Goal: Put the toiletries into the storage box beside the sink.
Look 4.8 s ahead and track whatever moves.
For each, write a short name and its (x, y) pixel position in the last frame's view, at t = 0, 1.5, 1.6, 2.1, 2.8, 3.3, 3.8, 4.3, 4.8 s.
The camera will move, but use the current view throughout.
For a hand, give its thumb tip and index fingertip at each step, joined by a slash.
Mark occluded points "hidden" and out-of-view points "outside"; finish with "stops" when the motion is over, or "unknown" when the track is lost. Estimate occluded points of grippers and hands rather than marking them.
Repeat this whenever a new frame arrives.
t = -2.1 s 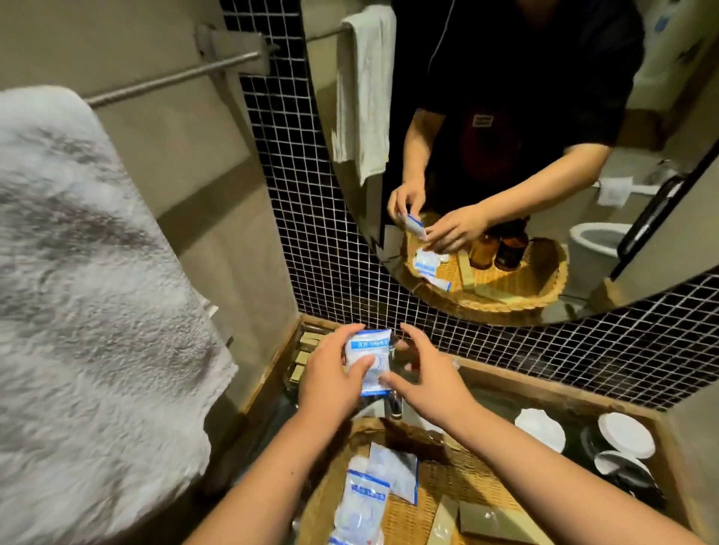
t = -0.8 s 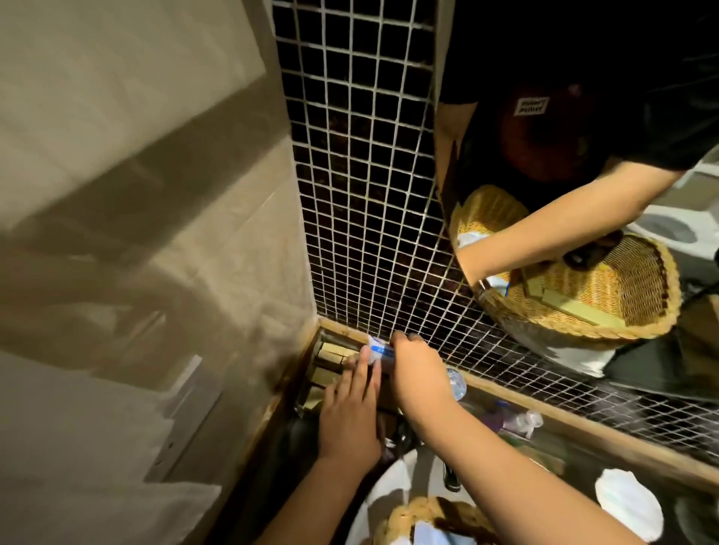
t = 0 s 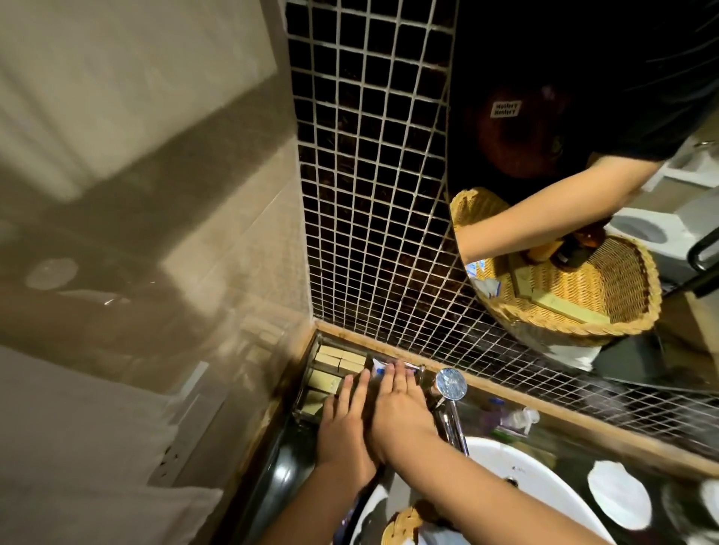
blue and white sachet: (382, 367) (393, 378) stops
left hand: (384, 429)/(367, 371) outside outside outside outside outside outside outside outside
right hand: (386, 412)/(395, 361) outside outside outside outside outside outside outside outside

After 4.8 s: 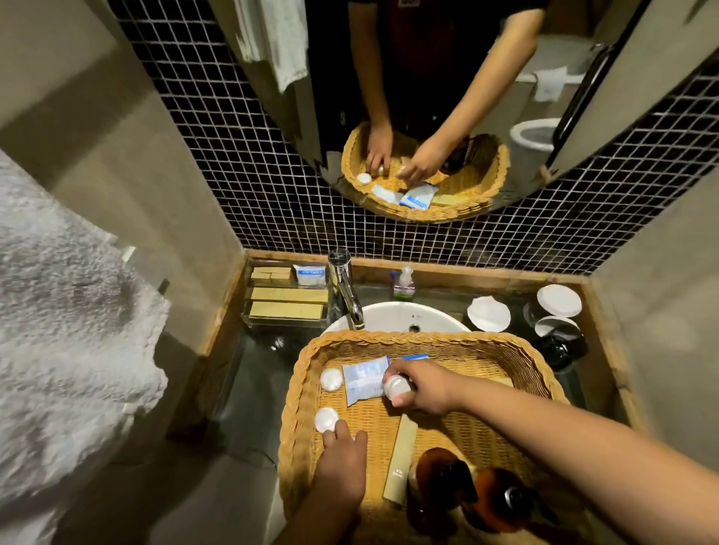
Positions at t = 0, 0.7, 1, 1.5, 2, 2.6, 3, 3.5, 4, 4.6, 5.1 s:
small round white soap: hidden (378, 416) (396, 355) (423, 350) (425, 353) (427, 356) (490, 291) (488, 312) (496, 314) (487, 312) (480, 310)
small round white soap: (397, 388) (410, 400) (430, 365) (473, 336) (463, 407) (479, 369) (541, 287) (527, 309) (520, 307) (489, 313) (486, 316)
small round white soap: hidden hidden hidden (457, 338) (459, 377) (461, 420) stops
left hand: (356, 452)/(362, 430) (370, 427)/(380, 415) (396, 359)/(412, 346) (426, 359)/(428, 333) (368, 435)/(376, 411) (439, 366)/(433, 337) (505, 304)/(494, 280) (495, 320)/(490, 311) (494, 323)/(495, 315) (474, 318)/(472, 316) (470, 306)/(475, 301)
right hand: (394, 404)/(387, 382) (404, 420)/(405, 386) (418, 380)/(426, 351) (469, 350)/(464, 325) (467, 428)/(450, 405) (467, 386)/(469, 359) (529, 296)/(539, 277) (519, 319)/(525, 302) (515, 311)/(517, 296) (488, 316)/(488, 306) (486, 323)/(487, 304)

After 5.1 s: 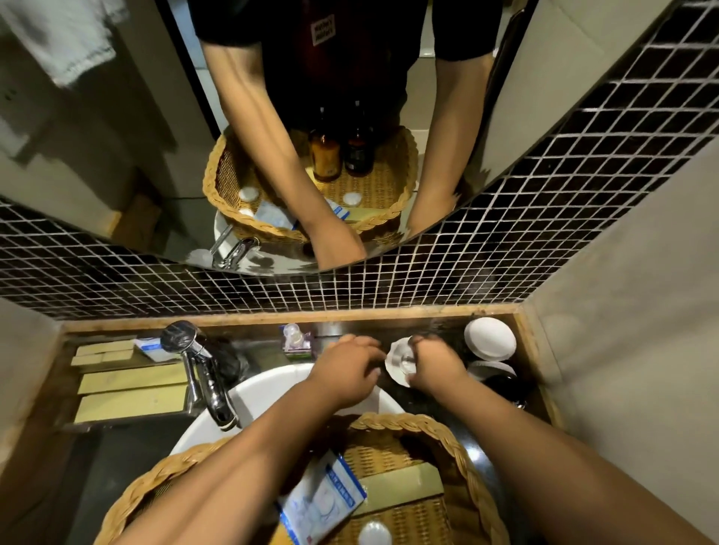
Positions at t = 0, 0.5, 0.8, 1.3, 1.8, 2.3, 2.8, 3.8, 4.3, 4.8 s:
small round white soap: (375, 535) (375, 535) outside (368, 540) (417, 356) (411, 359) (411, 359) (415, 375) (417, 386) hidden
left hand: (381, 367)/(389, 355) (320, 510)/(337, 487) outside outside/(333, 522) (333, 473)/(347, 437) (344, 474)/(348, 445) (350, 458)/(353, 428) (352, 457)/(349, 434) (358, 487)/(355, 451) outside
right hand: (407, 376)/(410, 348) outside/(373, 518) outside outside/(355, 529) (409, 371)/(418, 351) (409, 375)/(411, 351) (410, 376)/(412, 349) (408, 380)/(408, 348) (433, 387)/(432, 339) outside

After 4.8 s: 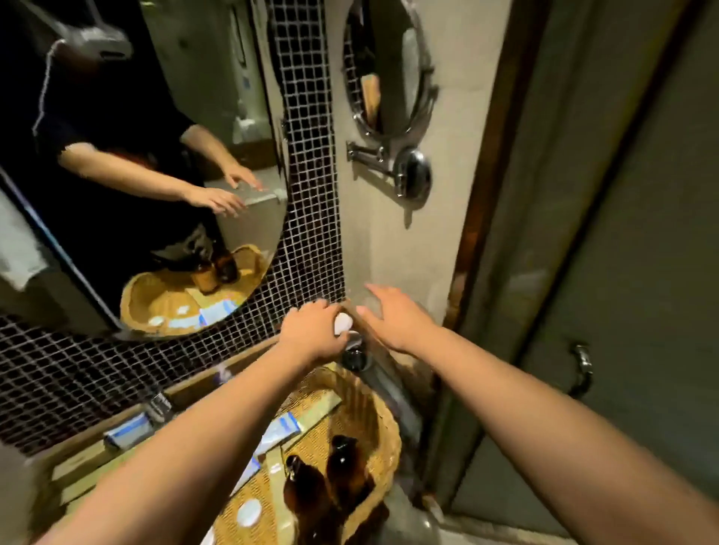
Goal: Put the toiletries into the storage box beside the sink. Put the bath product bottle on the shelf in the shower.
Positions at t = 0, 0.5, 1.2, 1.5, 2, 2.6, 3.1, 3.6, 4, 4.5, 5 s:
frosted glass shower door: (640, 326) (640, 326) (640, 326) outside outside outside outside outside outside hidden outside
left hand: (351, 332)/(342, 308) (554, 364)/(526, 304) (595, 426)/(595, 366) (586, 427)/(587, 352) (580, 437)/(590, 368) (620, 522)/(695, 486) outside outside outside outside unknown
right hand: (358, 307)/(369, 284) (569, 327)/(567, 293) (600, 408)/(594, 379) (578, 405)/(568, 381) (579, 395)/(569, 382) (650, 488)/(652, 483) outside outside unknown

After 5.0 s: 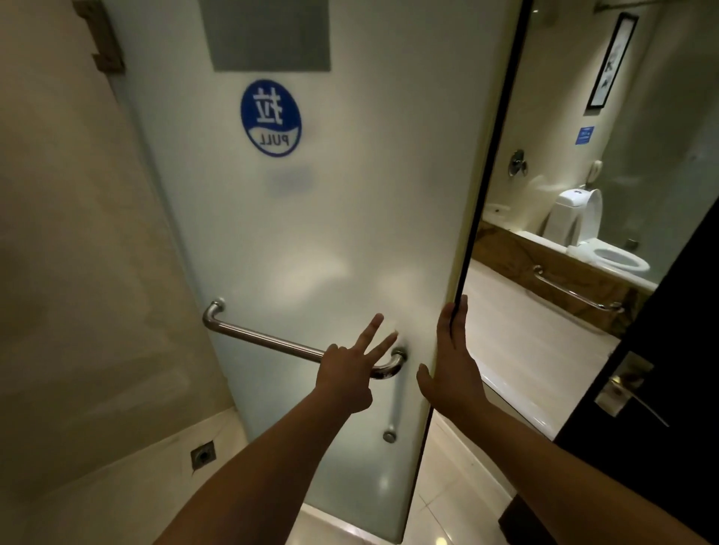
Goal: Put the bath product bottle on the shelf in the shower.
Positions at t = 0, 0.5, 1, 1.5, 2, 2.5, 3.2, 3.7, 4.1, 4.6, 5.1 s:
frosted glass shower door: (326, 258) (208, 219) stops
left hand: (357, 385)/(394, 329) (318, 395)/(331, 333) outside unknown
right hand: (417, 371)/(449, 302) (330, 403)/(344, 336) outside unknown

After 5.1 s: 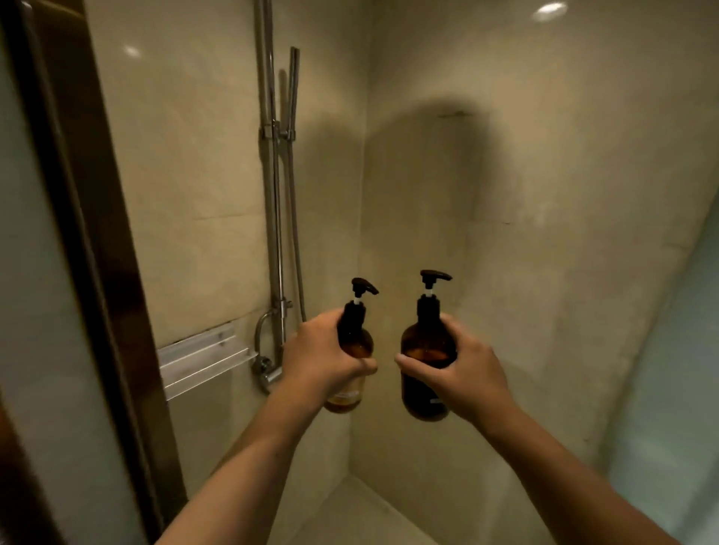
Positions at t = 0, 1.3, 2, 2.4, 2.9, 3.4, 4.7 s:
amber pump bottle with yellow label: (349, 360) (213, 297) (194, 320) (191, 323) (194, 322) (193, 318) (177, 329)
dark brown pump bottle: (428, 365) (247, 288) (221, 311) (217, 313) (220, 315) (218, 319) (200, 330)
left hand: (382, 363)/(361, 318) (222, 307)/(200, 286) (203, 328)/(183, 305) (198, 333)/(176, 311) (200, 334)/(161, 306) (208, 334)/(193, 303) (198, 357)/(180, 321)
right hand: (396, 361)/(426, 309) (234, 300)/(230, 276) (210, 323)/(207, 302) (208, 326)/(204, 305) (220, 325)/(211, 301) (231, 343)/(210, 315) (223, 359)/(193, 328)

